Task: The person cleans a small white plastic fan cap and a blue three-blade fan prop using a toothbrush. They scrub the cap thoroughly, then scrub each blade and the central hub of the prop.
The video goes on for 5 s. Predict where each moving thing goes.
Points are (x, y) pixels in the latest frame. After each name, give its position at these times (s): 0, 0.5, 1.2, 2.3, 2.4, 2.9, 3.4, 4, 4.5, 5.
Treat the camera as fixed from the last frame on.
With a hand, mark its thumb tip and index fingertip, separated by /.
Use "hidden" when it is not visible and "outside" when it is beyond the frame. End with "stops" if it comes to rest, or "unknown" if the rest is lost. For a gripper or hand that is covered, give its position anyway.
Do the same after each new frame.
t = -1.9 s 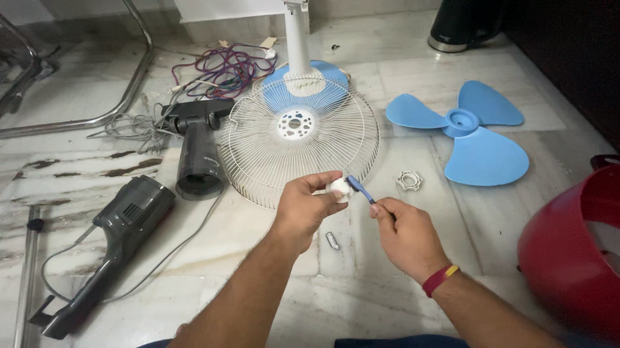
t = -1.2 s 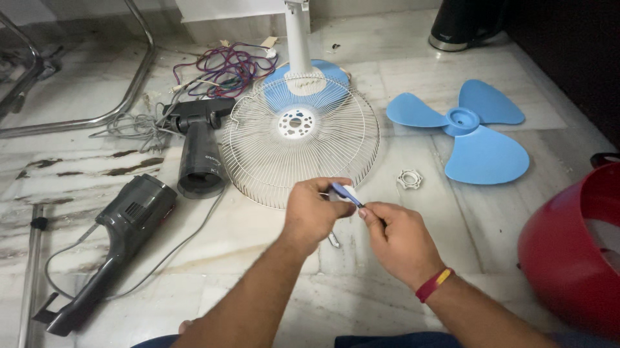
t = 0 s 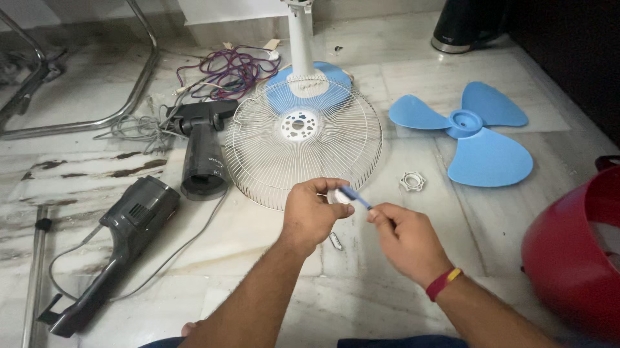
blue and black toothbrush: (368, 207) (381, 212) (367, 209) (364, 217) (373, 212) (388, 200) (376, 205) (376, 207) (367, 214) (368, 211)
left hand: (351, 213)/(347, 191) (348, 206)/(340, 184) (333, 180)/(349, 196) (329, 185)/(350, 204) (329, 185)/(350, 203) (327, 190)/(348, 206) (329, 190)/(347, 211) (357, 222)/(343, 196) (357, 216)/(351, 196) (356, 213)/(353, 189)
right hand: (376, 217)/(369, 220) (387, 206)/(377, 225) (370, 215)/(369, 213) (370, 221)/(367, 218) (380, 216)/(378, 214) (395, 204)/(393, 205) (386, 211)/(382, 212) (385, 212)/(377, 217) (377, 219)/(371, 226) (376, 215)/(373, 216)

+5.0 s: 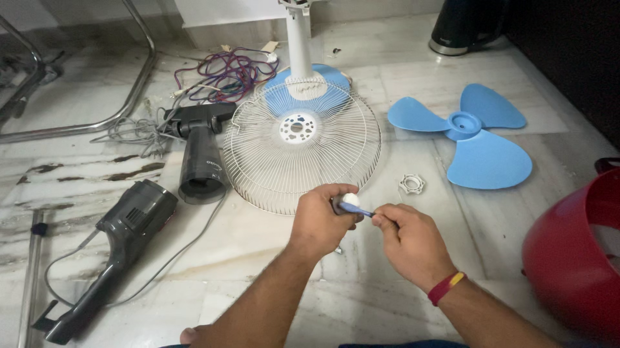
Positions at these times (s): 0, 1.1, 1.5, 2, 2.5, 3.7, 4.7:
blue and black toothbrush: (371, 215) (372, 211) (380, 207) (375, 215) (376, 209) (393, 202) (388, 209)
left hand: (358, 216)/(356, 192) (358, 216)/(351, 176) (358, 215)/(352, 182) (360, 215)/(355, 178) (360, 213)/(353, 172) (363, 213)/(358, 181) (366, 215)/(363, 186)
right hand: (378, 219)/(376, 220) (380, 213)/(373, 214) (390, 212)/(382, 217) (383, 221)/(375, 226) (387, 217)/(377, 216) (398, 206)/(400, 207) (389, 209)/(387, 227)

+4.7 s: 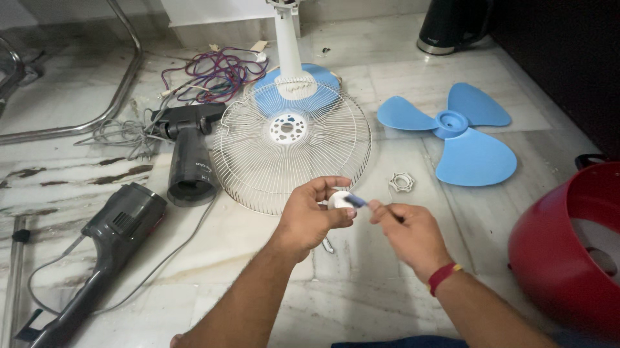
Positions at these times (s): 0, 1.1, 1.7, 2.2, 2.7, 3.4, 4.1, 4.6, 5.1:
small white plastic fan cap: (340, 202) (340, 206) (338, 207) (341, 210) (345, 211) (342, 212) (343, 211) (350, 211) (341, 204)
left hand: (353, 215)/(350, 186) (335, 192)/(346, 195) (332, 194)/(342, 196) (340, 199)/(350, 197) (340, 199)/(351, 195) (338, 202)/(348, 200) (340, 208)/(346, 197) (348, 223)/(355, 200) (343, 221)/(344, 193)
right hand: (375, 209)/(375, 226) (371, 210)/(375, 212) (383, 201)/(390, 208) (365, 211)/(371, 212) (377, 203)/(378, 217) (379, 204)/(386, 209) (383, 197)/(379, 212) (375, 203)/(378, 213) (372, 211)/(377, 211)

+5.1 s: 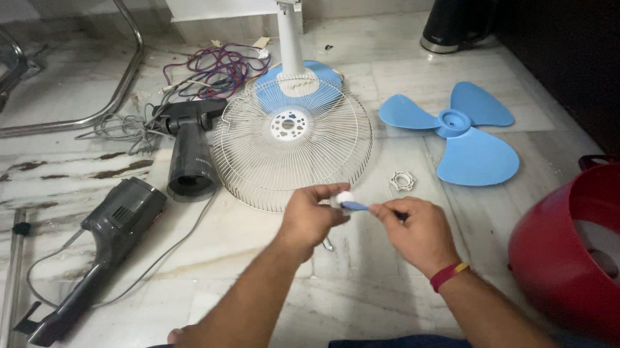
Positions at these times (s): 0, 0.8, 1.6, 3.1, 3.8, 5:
small white plastic fan cap: (343, 201) (346, 206) (318, 204) (445, 183) stops
blue and black toothbrush: (372, 209) (379, 203) (380, 200) (468, 155) (396, 186) (415, 181)
blue three-blade fan prop: (452, 123) (452, 123) (452, 123) (418, 92) (331, 107) (357, 134)
left hand: (344, 218)/(346, 190) (348, 219)/(352, 194) (324, 213)/(325, 189) (386, 174)/(393, 158) (328, 165)/(323, 152) (320, 189)/(323, 179)
right hand: (374, 208)/(379, 209) (379, 203)/(381, 208) (390, 211)/(379, 211) (437, 156)/(443, 143) (367, 182)/(377, 177) (404, 185)/(408, 190)

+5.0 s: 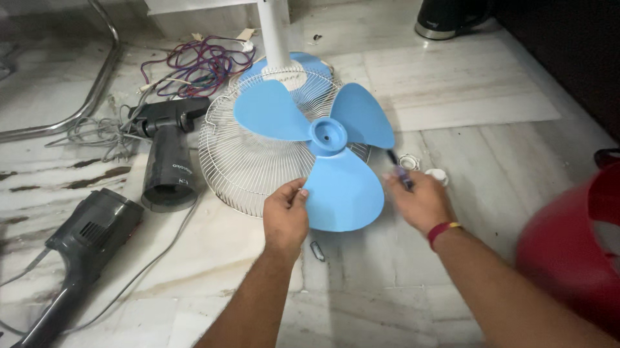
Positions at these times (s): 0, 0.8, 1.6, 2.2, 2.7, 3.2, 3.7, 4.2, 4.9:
blue and black toothbrush: (404, 178) (413, 199) (373, 193) (366, 190) (360, 198) (357, 200) (361, 193) (356, 196) (347, 202)
blue three-blade fan prop: (327, 136) (357, 146) (350, 153) (345, 156) stops
left hand: (305, 191)/(309, 180) (314, 178)/(306, 171) (301, 195)/(300, 181) (284, 197)/(273, 181) (290, 196)/(281, 178) (285, 193)/(274, 174) (291, 197)/(293, 193) (283, 188)/(289, 189) (278, 184)/(285, 188)
right hand: (392, 182)/(397, 188) (389, 199)/(389, 202) (380, 200)/(377, 204) (382, 197)/(370, 193) (373, 206)/(361, 197) (369, 210)/(360, 212) (369, 199)/(360, 197) (365, 203)/(353, 207) (357, 210)/(345, 217)

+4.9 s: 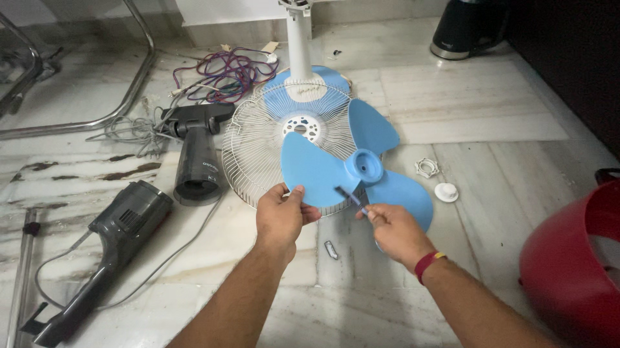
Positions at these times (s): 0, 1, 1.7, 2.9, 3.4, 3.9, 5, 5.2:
blue and black toothbrush: (362, 207) (353, 218) (340, 224) (372, 206) (378, 203) (330, 216) (369, 204) (334, 217)
blue three-blade fan prop: (363, 167) (362, 171) (361, 169) (364, 173) (366, 174) (368, 179) (373, 186) (376, 184)
left hand: (299, 186)/(304, 190) (296, 189)/(298, 189) (297, 189)/(296, 187) (307, 194)/(306, 197) (302, 192)/(306, 204) (301, 191)/(307, 192) (302, 198)/(307, 197) (303, 197)/(308, 197)
right hand: (372, 215)/(360, 222) (370, 235)/(352, 212) (352, 237)/(337, 221) (374, 215)/(366, 195) (386, 218)/(374, 191) (349, 242)/(330, 215) (370, 211)/(370, 218) (345, 231)/(329, 214)

